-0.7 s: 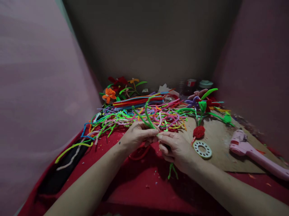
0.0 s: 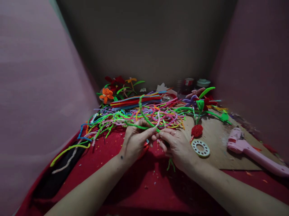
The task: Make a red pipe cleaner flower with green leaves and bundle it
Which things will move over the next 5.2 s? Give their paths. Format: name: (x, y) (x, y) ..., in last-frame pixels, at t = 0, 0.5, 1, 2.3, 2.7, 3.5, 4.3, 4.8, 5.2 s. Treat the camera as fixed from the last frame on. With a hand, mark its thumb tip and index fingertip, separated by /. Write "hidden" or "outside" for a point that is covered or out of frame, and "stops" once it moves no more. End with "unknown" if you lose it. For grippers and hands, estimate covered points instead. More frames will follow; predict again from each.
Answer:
green pipe cleaner leaf: (157, 130) (155, 144) (149, 142) (155, 134) (154, 128) (154, 129) (158, 132) (156, 134) (158, 130)
left hand: (156, 129)/(156, 130) (155, 137)/(160, 134) (156, 149)/(154, 153) (153, 139)/(153, 139) (156, 132)/(156, 131) (150, 133)/(157, 134) (157, 131)/(156, 135) (156, 136)/(158, 139) (161, 136)/(157, 142)
right hand: (160, 134)/(157, 141) (159, 136)/(165, 144) (160, 156)/(158, 162) (158, 141)/(164, 151) (157, 135)/(159, 147) (158, 134)/(159, 142) (163, 134)/(162, 144) (158, 136)/(161, 145) (159, 141)/(162, 151)

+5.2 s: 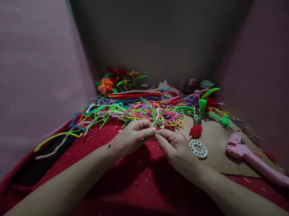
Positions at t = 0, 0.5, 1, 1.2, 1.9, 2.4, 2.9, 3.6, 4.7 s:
green pipe cleaner leaf: (155, 125) (152, 129) (150, 131) (152, 133) (148, 134) (153, 146) (155, 143) (156, 146) (150, 137)
left hand: (158, 131)/(153, 136) (149, 121)/(146, 127) (146, 125)/(142, 131) (149, 130)/(146, 136) (144, 126)/(139, 133) (151, 134)/(145, 142) (150, 129)/(150, 134) (152, 128)/(151, 130) (150, 123)/(147, 129)
right hand: (156, 136)/(157, 147) (154, 138)/(149, 142) (150, 139)/(149, 146) (151, 138)/(151, 146) (150, 142)/(155, 153) (154, 133)/(149, 134) (148, 137)/(147, 146) (148, 139)/(147, 143) (149, 146)/(149, 150)

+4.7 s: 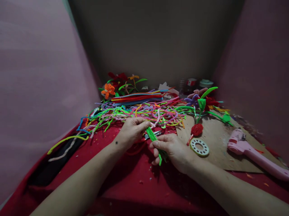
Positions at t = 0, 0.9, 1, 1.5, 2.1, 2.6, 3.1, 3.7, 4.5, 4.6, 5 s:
green pipe cleaner leaf: (152, 136) (151, 133) (151, 132) (151, 130) (151, 133) (149, 133) (150, 133) (151, 132) (147, 125) (147, 124) (148, 125)
left hand: (151, 123)/(150, 129) (148, 120)/(147, 121) (147, 119)/(148, 120) (146, 117)/(145, 119) (146, 120)/(143, 123) (145, 121)/(140, 127) (145, 121)/(142, 123) (147, 120)/(142, 122) (158, 129)/(155, 137) (158, 128)/(153, 137) (152, 122)/(149, 125)
right hand: (152, 145)/(151, 149) (153, 142)/(153, 147) (153, 141)/(153, 147) (154, 141)/(154, 147) (153, 144)/(154, 149) (153, 145)/(154, 149) (154, 145)/(154, 150) (155, 141)/(156, 148) (156, 138)/(156, 145) (156, 137)/(156, 144) (158, 136)/(161, 142)

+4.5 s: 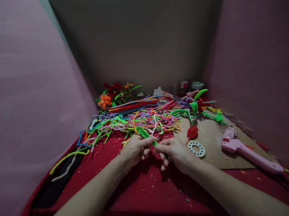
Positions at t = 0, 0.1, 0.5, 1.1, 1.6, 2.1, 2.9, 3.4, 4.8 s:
green pipe cleaner leaf: (145, 134) (144, 133) (146, 134) (156, 145) (154, 137) (157, 144) (156, 141) hidden (151, 141)
left hand: (155, 137)/(154, 145) (155, 136)/(151, 145) (149, 131)/(147, 134) (153, 145)/(155, 149) (151, 139)/(153, 143) (153, 144)/(156, 149) (152, 143)/(152, 146) (152, 142)/(152, 146) (150, 129)/(149, 131)
right hand: (154, 147)/(155, 153) (154, 146)/(154, 152) (156, 144)/(160, 150) (158, 146)/(162, 154) (158, 142)/(159, 150) (158, 143)/(160, 147) (159, 143)/(158, 143) (155, 147)/(157, 154) (153, 151)/(160, 160)

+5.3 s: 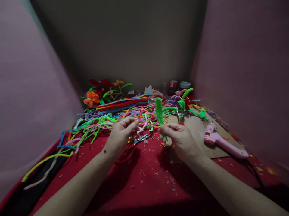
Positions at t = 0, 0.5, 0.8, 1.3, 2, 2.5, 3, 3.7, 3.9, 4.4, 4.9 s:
green pipe cleaner leaf: (159, 114) (178, 111) (180, 118) (167, 121) (172, 123) (174, 118) (174, 119) (181, 119) (178, 118) (178, 126) (186, 142)
red pipe cleaner flower: (180, 127) (180, 127) (180, 127) (180, 127) (175, 125) (182, 116) (184, 116) (189, 119) (185, 115) (187, 115) (194, 130)
tape roll with white perforated core: (182, 144) (182, 144) (182, 144) (178, 140) (187, 147) (184, 143) (181, 137) (184, 138) (183, 135) hidden hidden
left hand: (142, 122)/(142, 124) (178, 129)/(175, 129) (180, 135)/(175, 136) (171, 137)/(168, 139) (176, 140)/(173, 140) (175, 135)/(172, 138) (174, 134)/(174, 141) (175, 137)/(176, 141) (175, 137)/(172, 143) (178, 141)/(177, 145) (178, 153)/(178, 159)
right hand: (160, 127)/(161, 135) (174, 124)/(178, 128) (177, 129)/(178, 133) (174, 141)/(178, 136) (179, 141)/(178, 140) (176, 135)/(176, 135) (172, 134)/(172, 133) (175, 138)/(171, 134) (174, 138)/(172, 134) (179, 138)/(175, 135) (181, 151)/(174, 147)

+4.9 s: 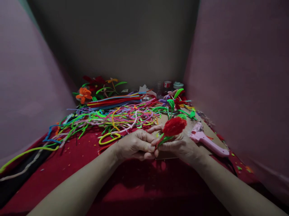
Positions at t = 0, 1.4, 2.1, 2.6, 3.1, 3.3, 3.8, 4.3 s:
green pipe cleaner leaf: (165, 139) (171, 121) (153, 106) (151, 110) (154, 111) (152, 110) (153, 109) (156, 107)
red pipe cleaner flower: (174, 127) (166, 110) (150, 97) (159, 106) (162, 109) (160, 108) (164, 109) (162, 109)
left hand: (156, 149)/(157, 155) (155, 143)/(154, 148) (142, 120)/(139, 128) (142, 127)/(143, 133) (144, 126)/(145, 130) (144, 124)/(142, 131) (145, 127)/(143, 135) (147, 125)/(148, 130)
right hand: (159, 146)/(153, 143) (158, 139)/(155, 131) (143, 120)/(142, 118) (143, 128)/(143, 124) (145, 123)/(143, 120) (145, 125)/(142, 120) (147, 128)/(144, 122) (148, 124)/(146, 121)

